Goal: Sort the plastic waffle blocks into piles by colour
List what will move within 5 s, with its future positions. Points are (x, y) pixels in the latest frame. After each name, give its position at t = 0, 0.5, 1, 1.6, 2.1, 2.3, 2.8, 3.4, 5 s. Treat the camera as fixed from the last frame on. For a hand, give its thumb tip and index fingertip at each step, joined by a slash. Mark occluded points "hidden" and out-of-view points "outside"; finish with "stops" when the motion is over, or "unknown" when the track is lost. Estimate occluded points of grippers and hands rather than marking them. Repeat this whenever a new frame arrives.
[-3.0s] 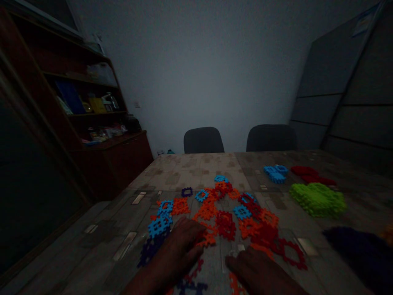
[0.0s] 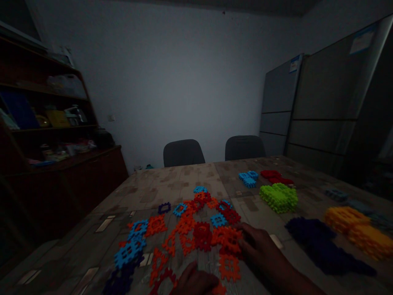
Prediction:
orange square lattice waffle block: (231, 241) (232, 251) (231, 259) (237, 268) (237, 283) (238, 288) (237, 289) (244, 292) outside
right hand: (236, 238)/(228, 233) (240, 250)/(227, 241) (240, 252)/(231, 255) (239, 254)/(231, 260) (239, 271)/(236, 284) (241, 276)/(234, 284) (251, 283)/(229, 262) outside/(236, 282) outside/(232, 288)

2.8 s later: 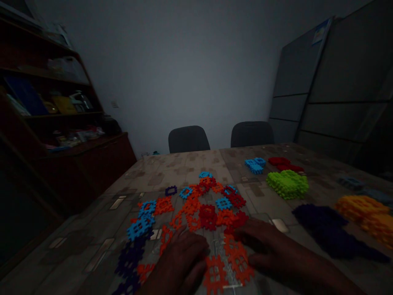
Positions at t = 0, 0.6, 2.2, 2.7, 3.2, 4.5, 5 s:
orange square lattice waffle block: (214, 274) (220, 289) (221, 294) (221, 294) hidden hidden hidden
orange square lattice waffle block: (241, 264) (247, 266) (252, 286) (225, 292) outside (221, 294) (221, 294)
orange square lattice waffle block: (232, 245) (232, 245) (232, 245) (232, 245) (232, 245) (241, 258) (245, 265)
left hand: (202, 265)/(209, 255) outside/(225, 262) (196, 251)/(206, 243) (196, 252)/(206, 246) (196, 249)/(203, 250) outside/(232, 271) outside/(228, 259)
right hand: (254, 260)/(233, 241) (261, 286)/(239, 258) outside/(235, 263) (238, 287)/(224, 253) outside/(219, 285) (248, 260)/(231, 237) (254, 284)/(232, 241)

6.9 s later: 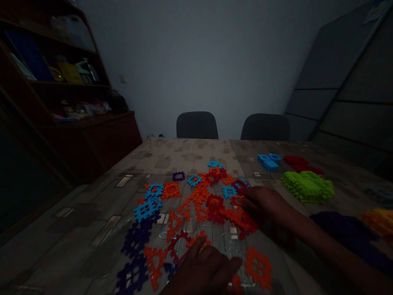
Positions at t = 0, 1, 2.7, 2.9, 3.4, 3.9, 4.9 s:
orange square lattice waffle block: (259, 267) (259, 267) (230, 287) (230, 287) (228, 283) stops
orange open-frame waffle block: (238, 219) (274, 247) (283, 253) (283, 253) (274, 246) (278, 252) (260, 278)
left hand: (228, 290)/(236, 263) outside/(240, 263) (203, 243)/(213, 229) (201, 242)/(210, 229) (225, 281)/(225, 256) outside/(243, 273) (166, 195)/(173, 188)
right hand: (244, 199)/(249, 210) (279, 262)/(267, 241) outside/(214, 260) outside/(210, 261) (278, 255)/(256, 233) (295, 264)/(268, 238) unknown

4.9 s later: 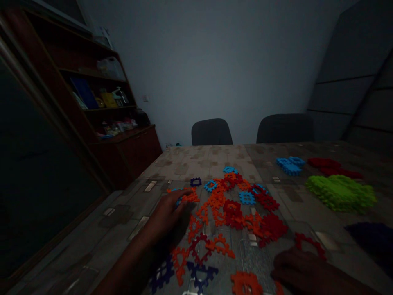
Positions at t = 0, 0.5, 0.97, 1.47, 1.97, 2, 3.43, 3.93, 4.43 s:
orange open-frame waffle block: (190, 197) (190, 194) (189, 195) (216, 212) (289, 287) (289, 287) hidden hidden (285, 276)
orange square lattice waffle block: (217, 199) (217, 199) (217, 199) (217, 199) (217, 199) (217, 199) (217, 199) (218, 200) (234, 243)
left hand: (186, 199)/(191, 193) (192, 200)/(191, 191) (188, 202)/(189, 191) (214, 218)/(222, 200) outside/(328, 287) outside/(326, 285) (194, 202)/(194, 197) (219, 211)/(217, 190) (242, 263)/(234, 220)

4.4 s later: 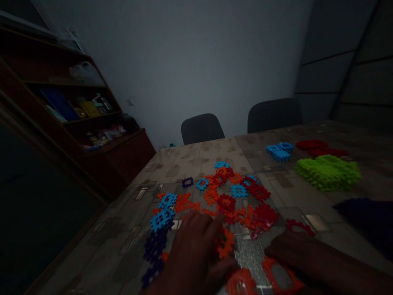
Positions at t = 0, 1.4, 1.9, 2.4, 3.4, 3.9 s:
right hand: (285, 290)/(264, 259) (254, 198)/(242, 194) (230, 182)/(227, 175) (241, 183)/(230, 162) (232, 181)/(228, 180) (223, 176)/(221, 171)

